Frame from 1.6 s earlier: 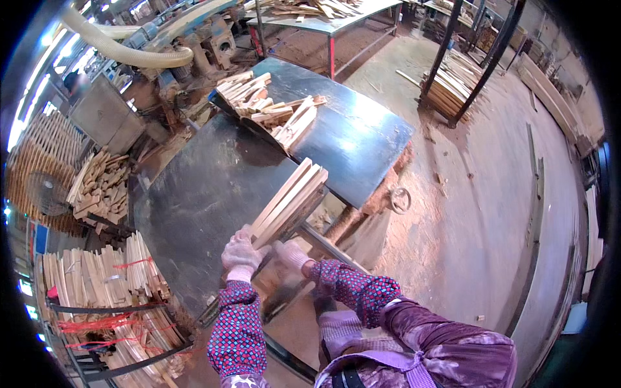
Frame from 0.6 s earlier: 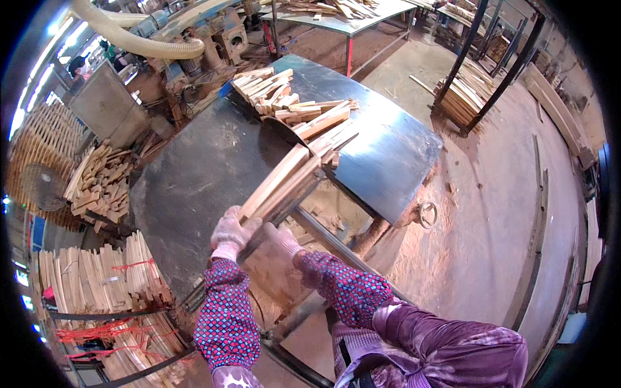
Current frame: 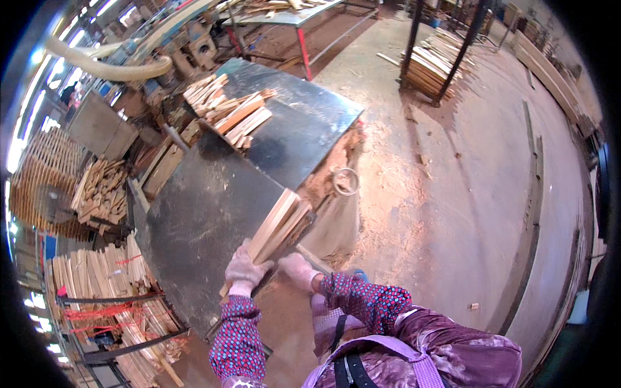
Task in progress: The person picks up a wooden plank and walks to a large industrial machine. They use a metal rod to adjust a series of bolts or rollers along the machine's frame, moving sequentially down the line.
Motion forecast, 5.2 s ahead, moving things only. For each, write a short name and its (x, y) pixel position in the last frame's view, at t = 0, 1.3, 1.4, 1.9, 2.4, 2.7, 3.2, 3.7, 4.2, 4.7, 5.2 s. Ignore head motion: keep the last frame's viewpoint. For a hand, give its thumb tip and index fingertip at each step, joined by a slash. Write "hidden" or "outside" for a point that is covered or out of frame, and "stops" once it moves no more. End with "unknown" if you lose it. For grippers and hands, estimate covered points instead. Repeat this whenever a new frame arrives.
bundle of pale wooden slats: (271, 236) (384, 184) (380, 181) (364, 178) (412, 121) (434, 103) (455, 87) (447, 77) (435, 60) (439, 63) (449, 58)
single reddish wooden slat: hidden hidden hidden hidden (422, 123) (449, 115) (465, 88) (467, 79) (477, 75) (485, 71) (468, 58)
dark metal sliding saw table: (209, 223) (271, 244) stops
left hand: (272, 263)/(246, 240) (406, 198)/(380, 203) (407, 192)/(382, 198) (389, 193)/(369, 192) (426, 135)/(405, 124) (442, 113)/(429, 107) (461, 93)/(452, 90) (450, 79)/(448, 83) (436, 58)/(432, 64) (441, 60)/(436, 65) (454, 58)/(451, 64)
right hand: (286, 274)/(285, 272) (346, 106)/(347, 114) (337, 106)/(339, 113) (362, 128)/(358, 134) (420, 117)/(415, 125) (449, 107)/(441, 112) (467, 89)/(460, 92) (467, 77)/(465, 79) (476, 68)/(468, 65) (487, 68)/(476, 63) (469, 58)/(472, 61)

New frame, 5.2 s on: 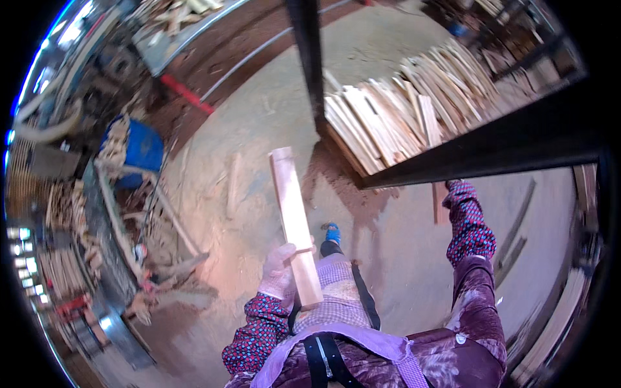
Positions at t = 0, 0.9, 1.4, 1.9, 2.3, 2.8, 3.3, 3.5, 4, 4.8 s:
bundle of pale wooden slats: (296, 227) outside outside outside outside outside outside outside outside (113, 386)
left hand: (291, 247)/(302, 236) outside outside outside outside outside outside outside outside (111, 387)/(114, 387)
right hand: (433, 158)/(442, 160) (212, 387)/(216, 381) outside outside outside outside outside outside outside (112, 387)/(113, 386)

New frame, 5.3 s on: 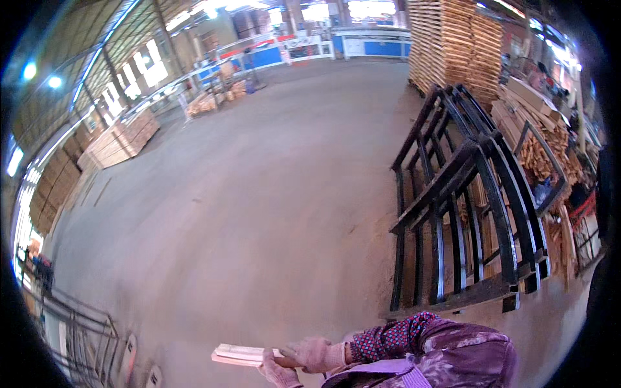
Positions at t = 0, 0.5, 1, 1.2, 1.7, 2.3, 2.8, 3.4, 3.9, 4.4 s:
bundle of pale wooden slats: (275, 359) (212, 249) (206, 189) (205, 170) (186, 149) (179, 137) (173, 126) (169, 116) (165, 109) (163, 107)
left hand: (267, 353)/(275, 351) (199, 252)/(197, 254) (183, 215)/(183, 217) (175, 166)/(175, 165) (181, 201)/(181, 206) (167, 160)/(166, 162) (169, 158)/(170, 160) (159, 130)/(159, 131) (161, 135)/(162, 138) (155, 125)/(156, 126)
right hand: (301, 364)/(285, 352) (222, 255)/(220, 249) (205, 192)/(210, 191) (202, 171)/(209, 170) (185, 148)/(189, 149) (179, 135)/(183, 137) (172, 125)/(174, 126) (167, 116)/(170, 117) (164, 109)/(166, 110) (162, 107)/(165, 107)

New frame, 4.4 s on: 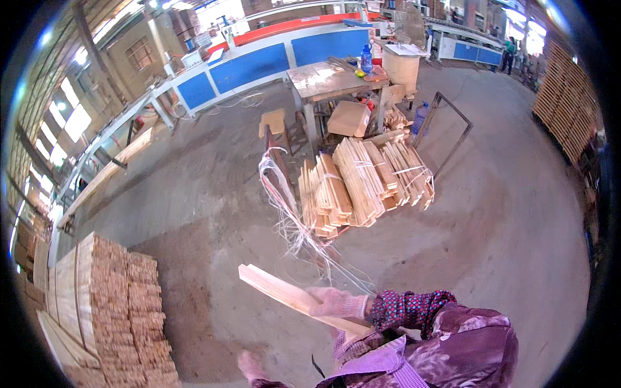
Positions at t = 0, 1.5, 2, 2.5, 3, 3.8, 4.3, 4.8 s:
bundle of pale wooden slats: (302, 301) (233, 109) (252, 78) (267, 68) (295, 68) (303, 67) (313, 76) (328, 81)
long thin flat metal rod: hidden (336, 57) (336, 57) (336, 57) (336, 57) (336, 57) (318, 46) (323, 26)
left hand: (251, 354)/(252, 352) (199, 178)/(202, 178) (206, 149)/(208, 153) (230, 93)/(232, 94) (249, 98)/(251, 96) (325, 66)/(331, 70) (307, 61)/(306, 63) (305, 42)/(306, 45)
right hand: (309, 311)/(305, 294) (240, 118)/(249, 120) (264, 87)/(268, 89) (278, 78)/(280, 80) (304, 77)/(306, 82) (304, 74)/(305, 80) (313, 83)/(314, 88) (329, 88)/(332, 94)

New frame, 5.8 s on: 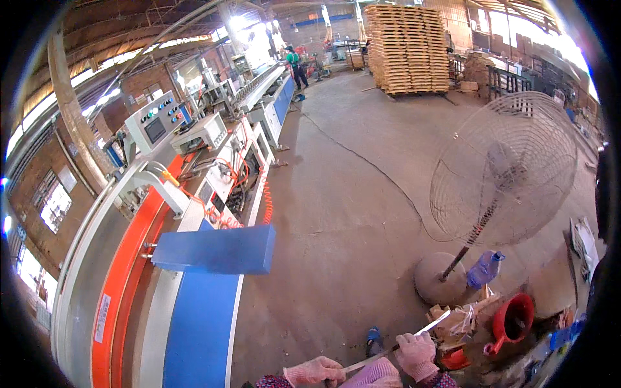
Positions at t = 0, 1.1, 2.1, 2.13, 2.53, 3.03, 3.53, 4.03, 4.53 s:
long thin flat metal rod: (400, 346) (336, 140) (314, 97) (313, 95) (310, 88) (306, 80) (306, 74) (310, 73) (313, 71)
left hand: (345, 374)/(345, 379) (323, 143)/(328, 146) (303, 109)/(306, 110) (304, 107)/(307, 108) (303, 98)/(305, 100) (296, 93)/(297, 95) (301, 83)/(302, 85) (302, 83)/(302, 85) (307, 79)/(307, 81)
right hand: (395, 353)/(399, 343) (343, 183)/(345, 185) (322, 120)/(322, 124) (321, 119)/(321, 122) (316, 109)/(316, 111) (308, 97)/(309, 100) (308, 88)/(308, 91) (311, 85)/(312, 89) (313, 81)/(314, 84)

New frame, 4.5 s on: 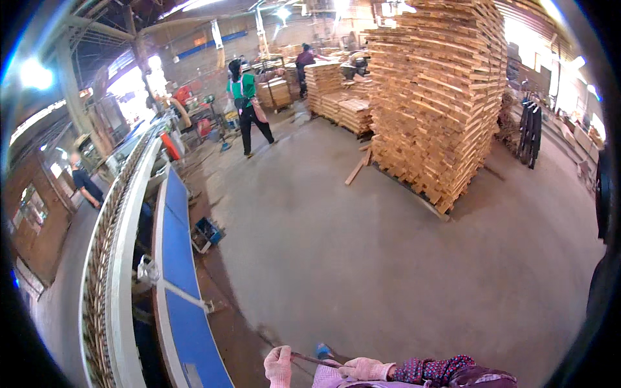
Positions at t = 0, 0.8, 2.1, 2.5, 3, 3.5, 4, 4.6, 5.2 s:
long thin flat metal rod: (344, 367) hidden hidden (312, 142) (300, 126) (305, 123) (310, 134) (307, 125) (305, 125)
left hand: (288, 347)/(289, 348) (291, 231)/(289, 239) (296, 147)/(300, 151) (297, 147)/(301, 152) (289, 127)/(290, 131) (294, 122)/(293, 127) (296, 143)/(298, 146) (295, 126)/(295, 130) (296, 124)/(295, 129)
right hand: (339, 372)/(340, 372) (290, 242)/(295, 247) (301, 150)/(303, 154) (297, 138)/(299, 143) (290, 125)/(293, 130) (295, 125)/(297, 129) stops

